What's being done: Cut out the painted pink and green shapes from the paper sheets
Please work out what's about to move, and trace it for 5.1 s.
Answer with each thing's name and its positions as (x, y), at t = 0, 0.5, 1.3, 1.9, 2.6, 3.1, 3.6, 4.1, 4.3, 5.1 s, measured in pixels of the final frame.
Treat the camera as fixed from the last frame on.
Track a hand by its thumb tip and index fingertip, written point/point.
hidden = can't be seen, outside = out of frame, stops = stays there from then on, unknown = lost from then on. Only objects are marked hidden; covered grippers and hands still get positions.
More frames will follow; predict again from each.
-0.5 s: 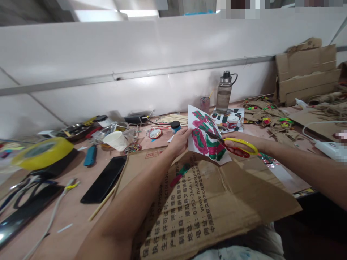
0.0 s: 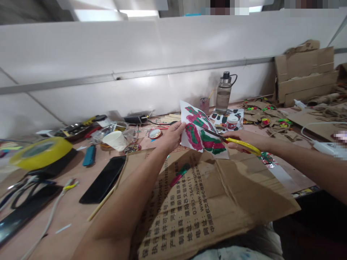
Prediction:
scissors with yellow and red handles: (230, 141) (232, 142) (231, 142) (229, 143) (229, 143) (229, 143) (228, 143) (228, 143) (229, 143) (222, 142)
left hand: (190, 122)/(189, 125) (188, 122)/(189, 124) (194, 126)/(194, 130) (194, 125)/(193, 130) (195, 125)/(195, 130) (195, 126)/(194, 130) (197, 127)/(196, 132) (197, 128)/(198, 131) (197, 128)/(198, 132) (194, 128)/(190, 136)
right hand: (223, 148)/(220, 144) (225, 150)/(220, 145) (218, 148)/(219, 147) (217, 148)/(220, 148) (217, 148)/(223, 150) (218, 149)/(223, 151) (216, 149)/(222, 150) (216, 149)/(223, 150) (218, 150)/(225, 151) (207, 146)/(219, 147)

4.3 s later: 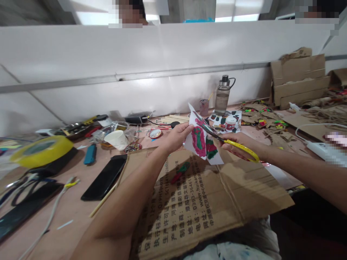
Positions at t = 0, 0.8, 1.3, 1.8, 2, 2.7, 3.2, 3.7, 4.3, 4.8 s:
scissors with yellow and red handles: (228, 142) (221, 140) (215, 139) (233, 143) (240, 147) (222, 164) (218, 162) (213, 158) (207, 163) (225, 177)
white paper sheet with several pink and green shapes: (200, 124) (200, 124) (200, 122) (205, 136) stops
paper piece with a pink oval and green center: hidden hidden hidden (174, 146) (171, 146) (186, 138) (188, 140) (189, 147) (183, 156) (175, 157)
paper piece with a green shape and pink stripe: hidden hidden hidden (193, 157) (189, 156) (201, 145) (203, 147) (209, 154) (216, 163) (223, 171)
left hand: (198, 127)/(198, 132) (194, 127)/(190, 135) (194, 131)/(188, 139) (172, 133)/(171, 135) (168, 132)/(168, 132) (176, 127)/(177, 126) (177, 129)/(179, 129) (180, 136)/(180, 136) (175, 146)/(177, 145) (166, 148)/(168, 148)
right hand: (217, 148)/(224, 149) (207, 144)/(218, 146) (201, 146)/(214, 146) (223, 148)/(228, 148) (230, 150)/(231, 151) (220, 155)/(213, 173) (216, 151)/(213, 176) (205, 150)/(213, 175) (196, 157)/(208, 176) unknown

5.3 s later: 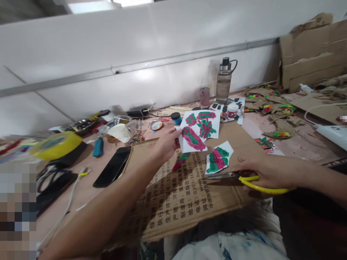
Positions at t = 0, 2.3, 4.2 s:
scissors with yellow and red handles: (244, 178) (241, 118) hidden
white paper sheet with several pink and green shapes: (203, 123) hidden (201, 114)
paper piece with a pink oval and green center: (193, 139) (180, 131) hidden
right hand: (243, 184)/(233, 183) (228, 124)/(230, 114) unknown

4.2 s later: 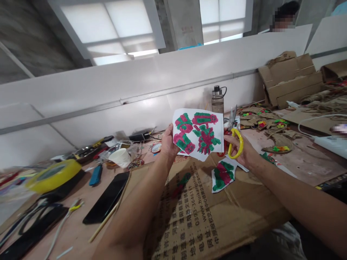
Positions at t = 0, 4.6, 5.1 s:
white paper sheet with several pink and green shapes: (198, 133) (185, 114) (184, 117)
left hand: (176, 124)/(178, 124) (155, 115)/(160, 112) (152, 112)/(161, 111)

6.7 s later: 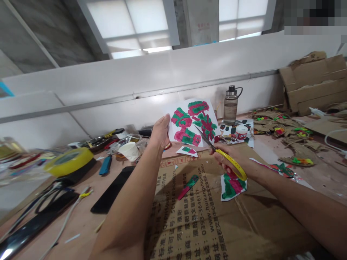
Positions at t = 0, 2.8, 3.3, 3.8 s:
scissors with yellow and red handles: (219, 152) hidden hidden (227, 149)
white paper sheet with several pink and green shapes: (193, 123) (206, 123) stops
left hand: (171, 114)/(173, 117) (184, 112)/(185, 119) stops

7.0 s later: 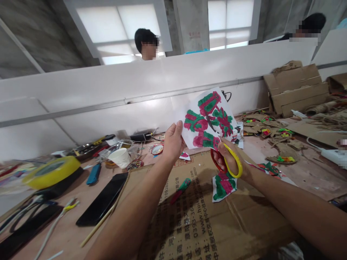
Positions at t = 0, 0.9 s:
right hand: (217, 142)/(216, 153) (210, 145)/(216, 154)

